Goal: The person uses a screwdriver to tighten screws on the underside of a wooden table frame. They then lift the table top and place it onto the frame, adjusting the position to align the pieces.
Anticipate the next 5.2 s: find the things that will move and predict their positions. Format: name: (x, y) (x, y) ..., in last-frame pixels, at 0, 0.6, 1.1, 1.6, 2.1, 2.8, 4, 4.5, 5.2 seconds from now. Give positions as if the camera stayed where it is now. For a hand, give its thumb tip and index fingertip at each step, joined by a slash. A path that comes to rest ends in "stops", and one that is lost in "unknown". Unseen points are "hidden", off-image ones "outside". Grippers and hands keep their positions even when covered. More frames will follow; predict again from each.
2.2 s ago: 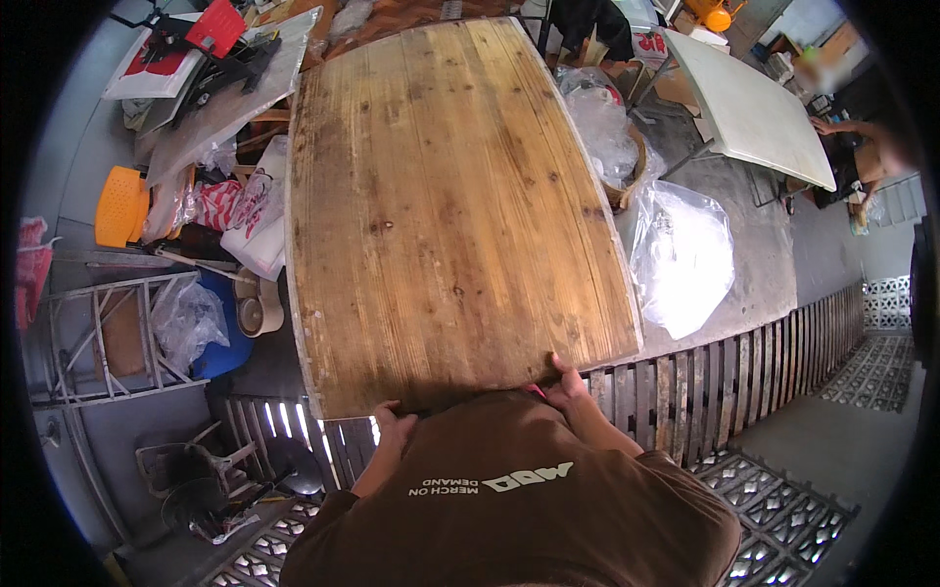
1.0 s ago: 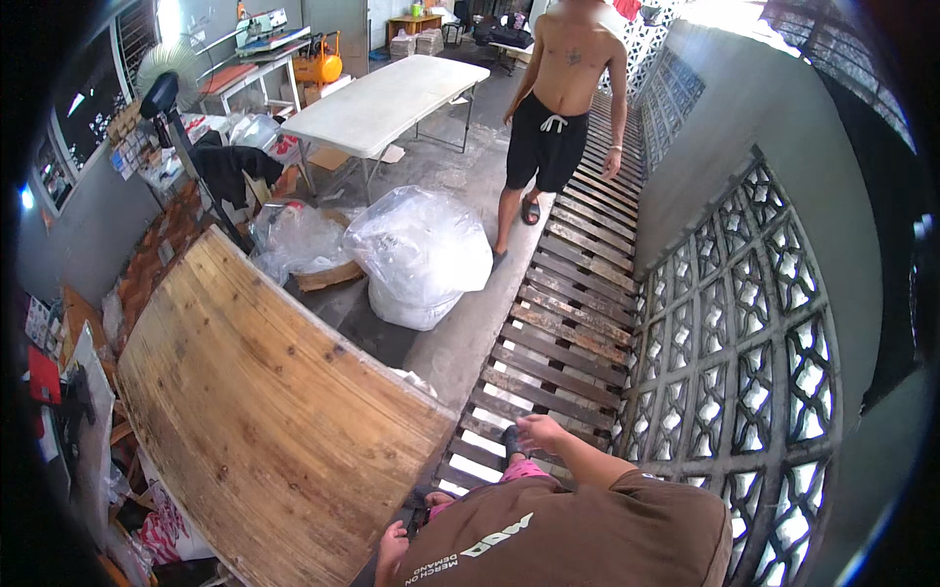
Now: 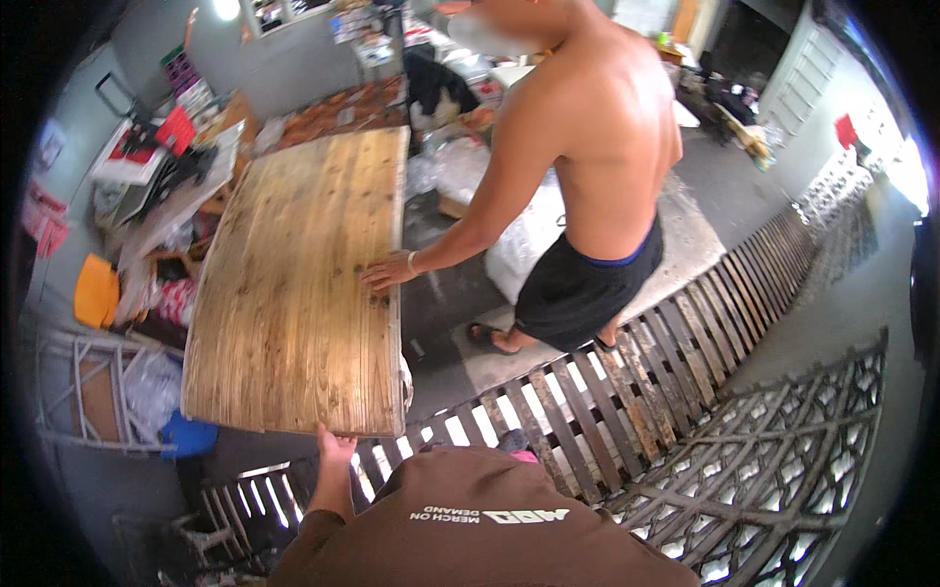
wooden folding table: (305, 279) (299, 305) (292, 320) (309, 290) stops
left hand: (315, 421)/(335, 416) (295, 449)/(312, 446) (303, 458)/(322, 457) (430, 480)/(432, 487) (405, 487)/(405, 486) (421, 467)/(422, 466) (285, 247)/(260, 255) (295, 257)/(270, 263) (384, 344)/(356, 349)
right hand: (563, 499)/(558, 505) (553, 408)/(553, 410) (559, 451)/(558, 454) (580, 410)/(578, 418) (595, 430)/(593, 436) (595, 428)/(594, 433) (553, 354)/(554, 353) (500, 305)/(503, 306) (529, 254)/(531, 258)

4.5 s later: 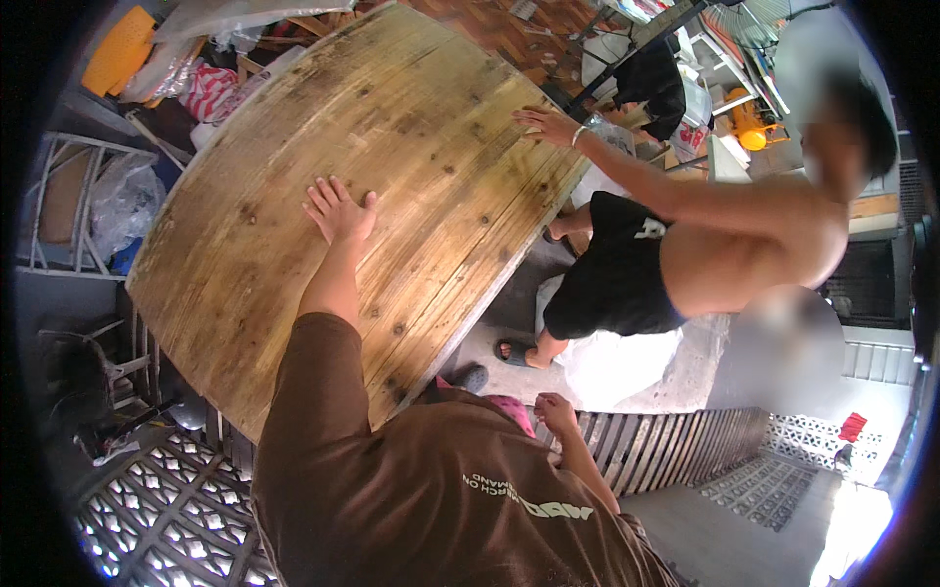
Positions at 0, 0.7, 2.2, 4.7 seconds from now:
wooden folding table: (360, 213) (360, 213) (360, 213) (414, 62)
left hand: (367, 194)/(330, 177) (413, 380)/(381, 369) (512, 267)/(482, 249) (458, 288)/(445, 299)
right hand: (539, 402)/(539, 398) (595, 354)/(592, 357) (592, 166)/(592, 168) (630, 143)/(632, 123)

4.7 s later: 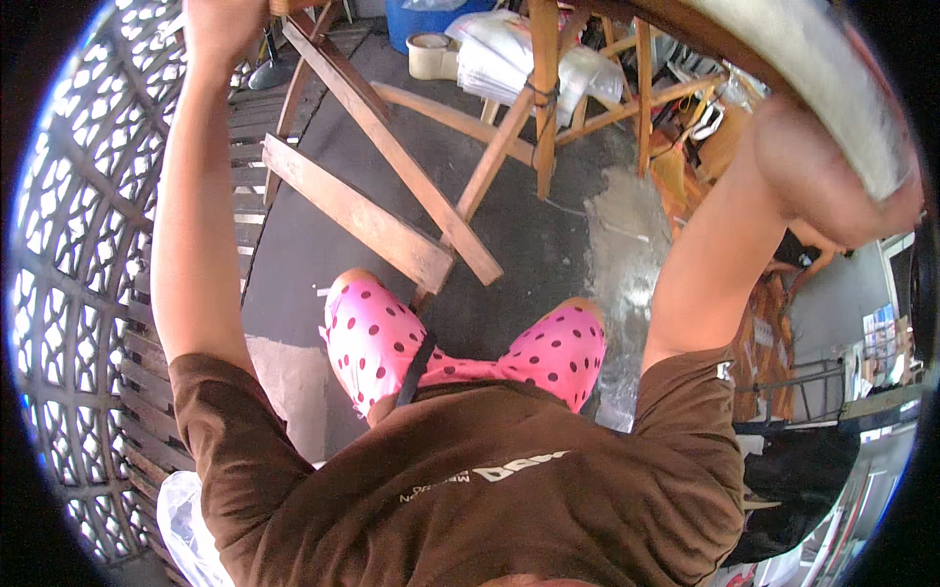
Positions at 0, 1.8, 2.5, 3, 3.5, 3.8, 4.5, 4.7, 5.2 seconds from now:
wooden folding table: (646, 44) (623, 35) (652, 44) (675, 53) (675, 40) (677, 43) (698, 60) (695, 62) (708, 75)
left hand: outside (340, 149)/(322, 149) (399, 226)/(415, 239) (403, 224)/(419, 234) (407, 223)/(421, 231) (406, 222)/(424, 227) (404, 223)/(424, 226) (405, 224)/(403, 227) (563, 138)/(544, 112)

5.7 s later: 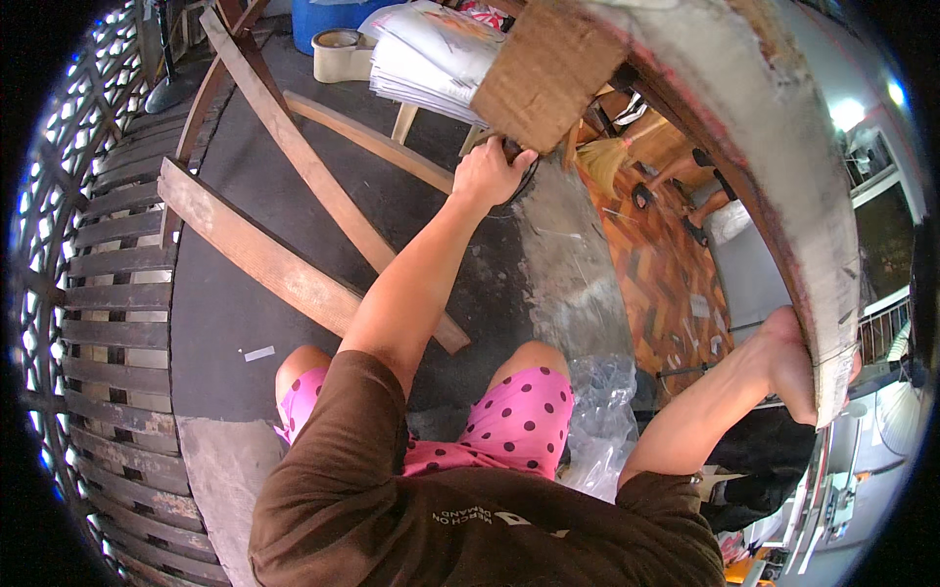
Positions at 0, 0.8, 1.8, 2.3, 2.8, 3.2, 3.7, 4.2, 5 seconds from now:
wooden folding table: (690, 95) (665, 47) (674, 58) (704, 93) (690, 123) (710, 111) (579, 79) (448, 108) (349, 178)
left hand: (528, 161)/(500, 149) (497, 173)/(493, 164) (504, 167)/(501, 156) (548, 188)/(524, 176) (568, 187)/(551, 203) (554, 233)/(545, 218) (502, 162)/(512, 152) (372, 198)/(380, 188) (228, 475)/(226, 476)
right hand: (836, 399)/(845, 336) (863, 403)/(893, 340) (872, 389)/(908, 318) (860, 403)/(895, 347) (843, 421)/(851, 351) (841, 410)/(866, 333) (837, 416)/(854, 330) (769, 499)/(795, 439) (745, 433)/(719, 420)

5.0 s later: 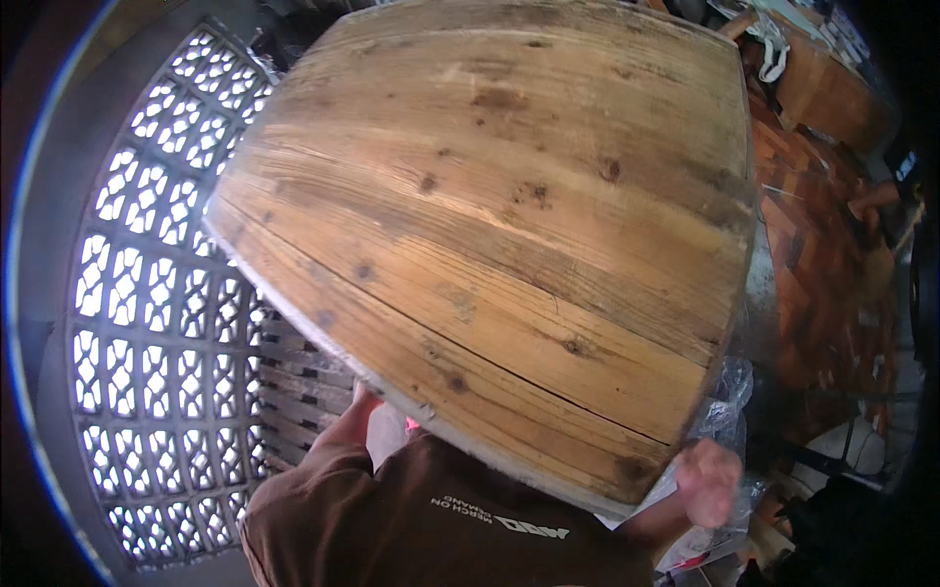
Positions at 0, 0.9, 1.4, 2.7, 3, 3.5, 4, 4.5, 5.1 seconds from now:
wooden folding table: (499, 198) (499, 198) (499, 198) (485, 226) (487, 225) (480, 223) (480, 229) stops
left hand: (378, 400)/(377, 401) (310, 369)/(312, 373) (227, 245)/(228, 246) (275, 104)/(269, 103) stops
right hand: (717, 501)/(695, 469) (432, 410)/(451, 411) (386, 355)/(405, 358) (385, 263)/(428, 287) (387, 263)/(430, 286) (391, 263)/(435, 285) stops

